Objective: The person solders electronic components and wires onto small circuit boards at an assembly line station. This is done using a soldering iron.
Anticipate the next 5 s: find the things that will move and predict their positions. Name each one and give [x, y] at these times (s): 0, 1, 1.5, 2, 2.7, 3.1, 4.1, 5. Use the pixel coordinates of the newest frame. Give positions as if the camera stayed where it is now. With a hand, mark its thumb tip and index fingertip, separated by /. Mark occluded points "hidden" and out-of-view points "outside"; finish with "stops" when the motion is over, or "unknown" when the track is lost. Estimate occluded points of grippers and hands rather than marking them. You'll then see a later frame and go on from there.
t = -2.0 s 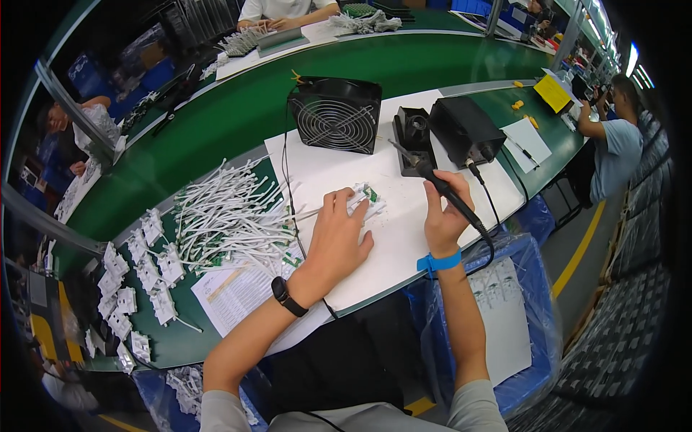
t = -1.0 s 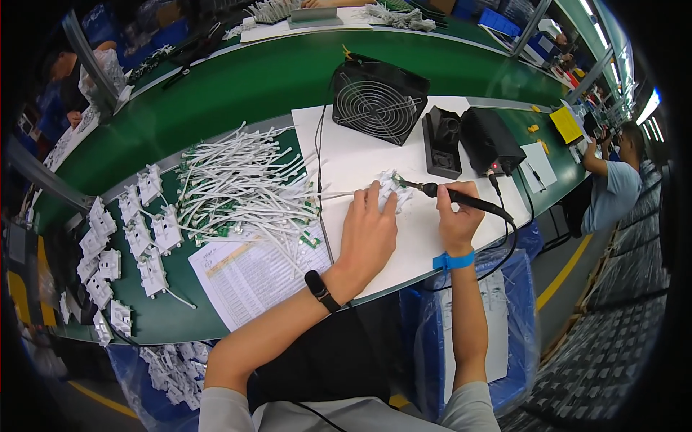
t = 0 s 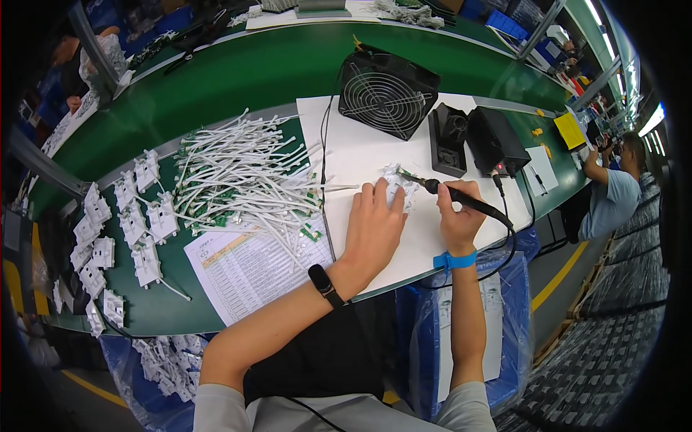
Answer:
black soldering iron: [447, 191] [463, 192] [461, 193] [476, 194] [470, 126] [466, 132] stops
white plastic housing with wired board: [395, 185] [397, 185] [396, 185] [398, 185] [400, 185] [396, 186] [175, 262] [164, 258]
left hand: [400, 216]/[399, 190] [399, 215]/[398, 189] [399, 216]/[398, 189] [400, 214]/[398, 188] [401, 215]/[400, 189] [402, 214]/[399, 189] [201, 273]/[183, 259] [131, 309]/[119, 305]
right hand: [436, 186]/[444, 185] [463, 181]/[466, 187] [461, 181]/[465, 188] [481, 183]/[482, 186] [463, 120]/[468, 123] [460, 136]/[473, 134] [473, 161]/[471, 161] [285, 229]/[283, 223]

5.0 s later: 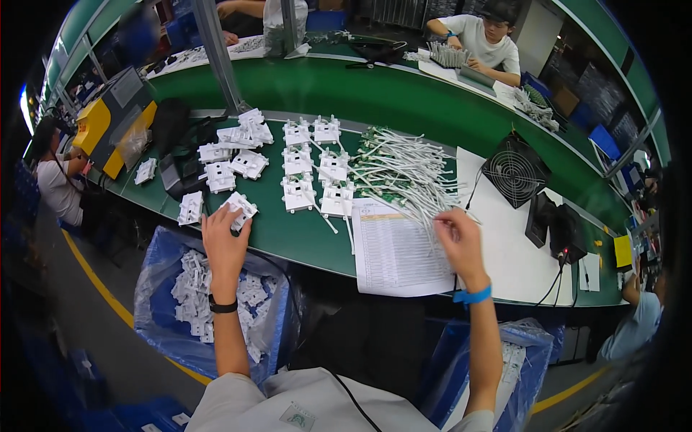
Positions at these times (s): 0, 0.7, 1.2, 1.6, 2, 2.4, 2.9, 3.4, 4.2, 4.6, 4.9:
white plastic housing: [239, 210] [253, 213] [325, 219] [352, 230] [362, 236] [365, 239] [368, 250] [372, 264] [390, 272] stops
small green circuit board with white wire: hidden [368, 188] [416, 173] [386, 203] [375, 215] [379, 220] [377, 233] [381, 245] [402, 266] [404, 262] [401, 267]
left hand: [246, 222]/[235, 212] [231, 195]/[239, 187] [303, 176]/[350, 199] [345, 189]/[388, 210] [353, 195]/[386, 220] [362, 200]/[390, 217] [369, 211]/[394, 237] [372, 221]/[397, 247] [405, 270]/[407, 257] [408, 267]/[406, 263] [404, 274]/[396, 269]
right hand: [438, 224]/[438, 220] [369, 195]/[373, 192] [407, 165]/[413, 167] [391, 202]/[395, 192] [384, 220]/[383, 212] [385, 223]/[386, 216] [383, 236]/[387, 235] [389, 246]/[389, 249] [407, 263]/[405, 261] [411, 262]/[410, 262] [411, 267]/[409, 268]

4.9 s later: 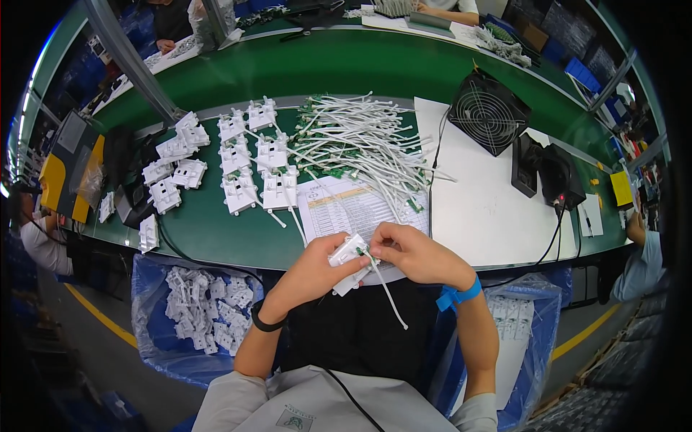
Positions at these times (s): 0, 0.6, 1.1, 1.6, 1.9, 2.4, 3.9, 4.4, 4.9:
black soldering iron: [543, 160] [543, 160] [543, 160] [543, 160] [543, 160] [545, 160] [527, 206] stops
white plastic housing: [349, 264] [343, 266] [345, 235] [400, 205] [422, 208] [461, 209] [467, 202] stops
small green circuit board with white wire: [363, 252] [358, 254] [357, 216] [414, 200] [437, 207] [469, 214] [477, 203] stops
left hand: [367, 260]/[360, 253] [358, 263]/[347, 257] [360, 225]/[353, 222] [415, 199]/[404, 200] [439, 212]/[426, 194] [473, 218]/[464, 198] [455, 222]/[475, 207] stops
right hand: [374, 249]/[374, 249] [365, 253]/[367, 250] [383, 239]/[384, 228] [408, 251]/[406, 230] [506, 193]/[510, 190] [539, 153]/[540, 155] [528, 203]/[524, 203] stops

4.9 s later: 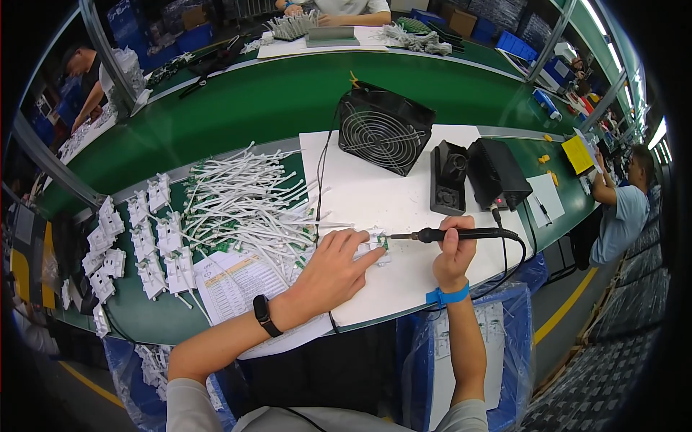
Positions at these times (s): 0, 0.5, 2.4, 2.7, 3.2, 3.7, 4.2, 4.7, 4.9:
black soldering iron: [443, 234] [449, 237] [441, 234] [465, 225] [456, 221] [444, 237] [434, 234] stops
white plastic housing: [371, 245] [367, 242] [367, 240] [374, 232] [377, 232] [385, 229] stops
small green circuit board with white wire: [382, 242] [377, 239] [377, 237] [383, 226] [387, 222] [392, 217] stops
left hand: [358, 269]/[380, 248] [355, 261]/[370, 239] [355, 259]/[367, 233] [375, 259]/[375, 239] [379, 260]/[377, 236] [379, 263]/[384, 235] [387, 258]/[387, 234] stops
right hand: [447, 228]/[444, 227] [448, 228]/[449, 228] [440, 225]/[442, 227] [460, 217]/[464, 217] [451, 212]/[455, 212] [442, 220]/[447, 228] [433, 218]/[439, 228] stops

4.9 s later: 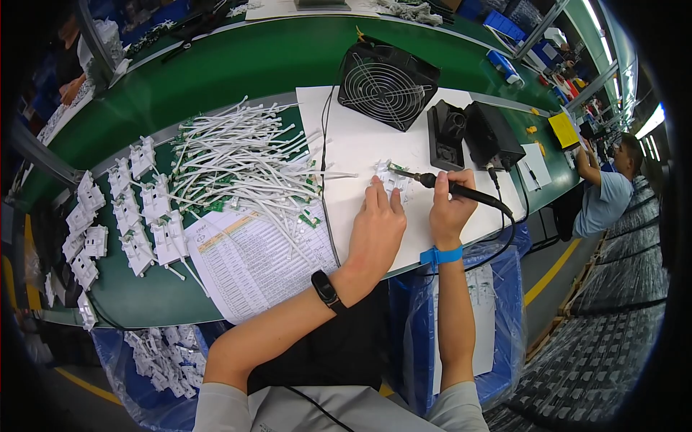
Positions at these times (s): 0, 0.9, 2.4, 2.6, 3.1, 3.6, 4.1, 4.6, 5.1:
black soldering iron: [442, 185] [460, 188] [486, 131] [470, 124] [462, 125] stops
white plastic housing: [390, 180] [392, 181] [392, 181] [394, 182] [396, 180] [367, 185] [118, 300] [111, 268] [115, 268]
small green circuit board with white wire: [395, 170] [398, 170] [399, 171] [401, 173] [403, 172] [381, 170] [116, 286] [111, 250] [113, 250]
left hand: [392, 212]/[390, 189] [390, 213]/[390, 189] [396, 215]/[391, 190] [393, 216]/[392, 190] [398, 212]/[395, 188] [370, 214]/[363, 185] [140, 311]/[127, 304] [126, 275]/[110, 264] [100, 265]/[71, 256]
right hand: [437, 171]/[443, 180] [463, 174]/[460, 182] [481, 119]/[483, 127] [458, 117]/[464, 119] [460, 151]/[465, 152] [466, 158]/[462, 164] [470, 159]/[459, 162] [472, 156]/[456, 163] [277, 218]/[279, 212]

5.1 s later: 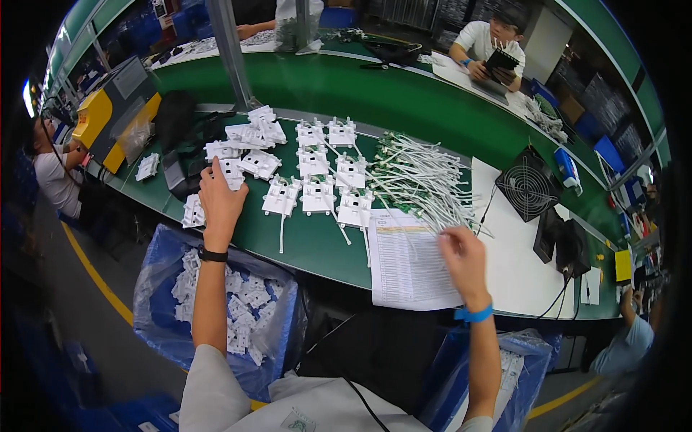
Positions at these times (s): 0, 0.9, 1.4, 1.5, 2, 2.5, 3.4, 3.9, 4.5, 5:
white plastic housing: [228, 173] [288, 168] [336, 236] [349, 240] [384, 251] [386, 264] [395, 292] [415, 288] [474, 237] [481, 236]
small green circuit board with white wire: hidden [416, 209] [422, 231] [422, 240] [396, 258] [404, 272] [407, 281] [436, 271] [489, 231] [494, 234]
left hand: [240, 185]/[214, 158] [285, 189]/[274, 156] [352, 200]/[360, 221] [359, 198]/[369, 221] [378, 196]/[399, 232] [401, 238]/[423, 250] [417, 264]/[418, 293] [425, 247]/[443, 286] [481, 236]/[476, 233] [492, 233]/[478, 238]
right hand: [446, 238]/[447, 236] [419, 207]/[422, 205] [426, 244]/[430, 241] [421, 253]/[426, 249] [404, 268]/[406, 270] [415, 284]/[428, 271] [413, 296]/[420, 277] [441, 282]/[443, 269] [495, 257]/[499, 248] [500, 270]/[503, 259]

